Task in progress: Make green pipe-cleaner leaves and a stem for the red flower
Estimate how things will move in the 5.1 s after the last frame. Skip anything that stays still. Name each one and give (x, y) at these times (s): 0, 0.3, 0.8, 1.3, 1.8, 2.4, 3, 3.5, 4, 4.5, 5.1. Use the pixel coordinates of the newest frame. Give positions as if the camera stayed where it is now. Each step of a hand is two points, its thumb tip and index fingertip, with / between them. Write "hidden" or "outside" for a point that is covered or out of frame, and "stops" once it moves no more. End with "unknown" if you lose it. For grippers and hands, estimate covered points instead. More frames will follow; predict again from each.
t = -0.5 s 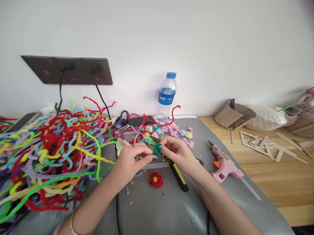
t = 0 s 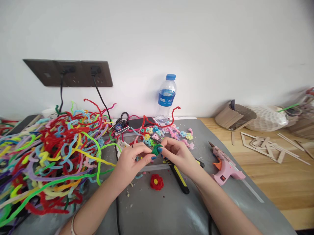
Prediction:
green pipe-cleaner leaf: (156, 149) (158, 150) (155, 148) (152, 144) (150, 147) (141, 137) (145, 140) (154, 148) (153, 147) (150, 143) (151, 145)
red pipe-cleaner flower: (156, 182) (156, 182) (156, 182) (156, 182) (156, 182) (156, 182) (162, 159) (158, 146) (158, 145) (160, 144) (160, 147)
left hand: (152, 153)/(152, 158) (153, 152)/(150, 160) (152, 151)/(149, 148) (141, 144)/(143, 142) (140, 145)/(143, 144) (135, 139)/(134, 136) (135, 140)/(136, 137) (144, 148)/(146, 145) (144, 147)/(144, 146) (147, 147)/(144, 140) (146, 143)/(144, 142)
right hand: (155, 149)/(162, 152) (161, 140)/(164, 155) (157, 142)/(163, 156) (156, 148)/(159, 146) (152, 153)/(155, 157) (155, 199)/(151, 180) (162, 161)/(160, 156) (164, 146)/(162, 142) (160, 151)/(158, 142) (165, 148)/(162, 140) (167, 150)/(160, 148)

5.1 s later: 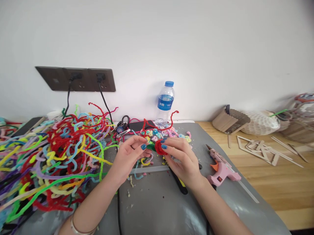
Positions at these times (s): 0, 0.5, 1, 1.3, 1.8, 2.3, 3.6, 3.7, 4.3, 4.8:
green pipe-cleaner leaf: (152, 146) (151, 147) (148, 147) (149, 147) (149, 147) (148, 147) (150, 150) (151, 151) (154, 151) (148, 189)
red pipe-cleaner flower: (160, 148) (159, 149) (157, 150) (157, 149) (157, 150) (158, 151) (159, 147) (160, 147) (166, 139) (160, 173)
left hand: (148, 144)/(145, 143) (148, 145)/(147, 143) (149, 145)/(146, 143) (149, 145)/(146, 143) (149, 145)/(145, 143) (149, 145)/(145, 144) (154, 154)/(144, 150) (154, 154)/(145, 150) (151, 156)/(146, 153) (148, 174)/(146, 171)
right hand: (166, 151)/(160, 148) (164, 153)/(161, 149) (157, 160)/(159, 149) (159, 158)/(167, 138) (160, 155)/(161, 141) (159, 155)/(160, 143) (163, 149)/(158, 144) (163, 149)/(159, 144) (167, 144)/(165, 136) (167, 176)/(158, 170)

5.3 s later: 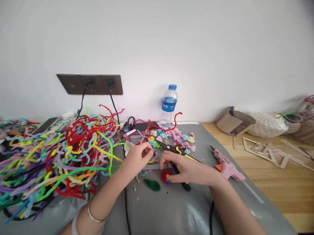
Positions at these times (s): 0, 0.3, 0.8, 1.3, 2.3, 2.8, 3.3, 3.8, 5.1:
green pipe-cleaner leaf: (153, 185) (152, 185) (153, 166) (157, 147) (159, 148) (159, 146) (159, 161) stops
left hand: (153, 152)/(152, 155) (151, 149)/(151, 153) (150, 148)/(150, 152) (153, 146)/(153, 149) (156, 153)/(155, 153) (155, 151)/(156, 151) (154, 154)/(157, 156) (151, 150)/(154, 152) (136, 140)/(144, 138)
right hand: (169, 178)/(162, 171) (153, 185)/(153, 182) (156, 167)/(153, 167) (161, 147)/(161, 144) (159, 148)/(164, 152) (158, 148)/(163, 150) (174, 134)/(169, 136) (174, 135)/(174, 150) (184, 135)/(183, 131)

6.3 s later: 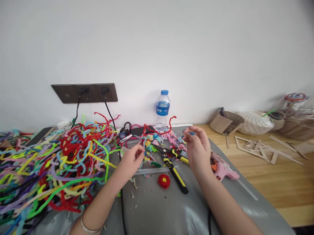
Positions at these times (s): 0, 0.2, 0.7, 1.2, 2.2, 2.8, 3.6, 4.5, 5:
left hand: (143, 154)/(145, 155) (142, 148)/(141, 149) (138, 144)/(136, 141) (137, 140)/(134, 141) (136, 137)/(139, 139) (127, 143)/(128, 128) (163, 172)/(168, 151) (149, 161)/(159, 153) (146, 159)/(157, 156)
right hand: (189, 134)/(190, 130) (186, 135)/(186, 131) (174, 140)/(172, 137) (189, 136)/(190, 131) (198, 132)/(199, 131) (179, 134)/(176, 131) (159, 147)/(147, 147) (153, 149)/(146, 141) outside

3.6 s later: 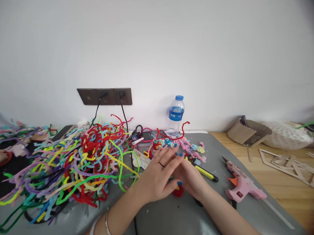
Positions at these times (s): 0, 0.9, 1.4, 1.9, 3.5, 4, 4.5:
long dark green pipe cleaner: (17, 214) (17, 214) (24, 191) (72, 140) (37, 183) (108, 95) (165, 72)
tangle of purple, yellow and black pipe cleaners: hidden hidden hidden hidden hidden (65, 141) (110, 143)
pile of multicolored pipe cleaners: (82, 163) (82, 163) (82, 163) (82, 163) (82, 163) (75, 164) (73, 165)
left hand: (178, 179)/(184, 157) (162, 165)/(172, 158) (159, 163)/(170, 161) (156, 159)/(166, 156) (106, 134)/(116, 134) (82, 145)/(100, 127) unknown
right hand: (175, 152)/(161, 151) (170, 153)/(163, 145) outside (64, 144)/(63, 156) (46, 183)/(53, 175) (96, 91)/(107, 113) (158, 51)/(157, 82)

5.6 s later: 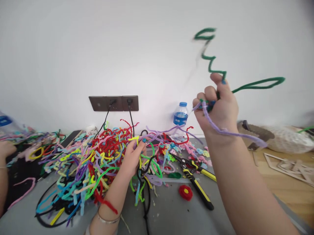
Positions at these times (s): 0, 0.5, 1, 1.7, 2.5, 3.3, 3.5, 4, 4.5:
long dark green pipe cleaner: (226, 85) (173, 108) (153, 116) (191, 108) (181, 131) (187, 137) (182, 138) (178, 144) (179, 151)
tangle of purple, yellow and black pipe cleaners: (146, 147) (137, 142) (145, 149) (128, 140) (103, 143) stops
left hand: (146, 139)/(147, 139) (136, 137)/(130, 127) (149, 139)/(146, 143) (127, 127)/(124, 134) (107, 132)/(108, 124) (165, 157)/(167, 156) (147, 135)/(149, 134) (163, 149)/(168, 147) (175, 162)/(177, 161)
right hand: (210, 80)/(212, 80) (168, 108)/(166, 108) (152, 116)/(150, 117) (186, 109)/(187, 108) (182, 131)/(180, 133) (190, 135)/(189, 140) (187, 137)/(188, 145) (178, 141)/(179, 151) (184, 136)/(170, 148)

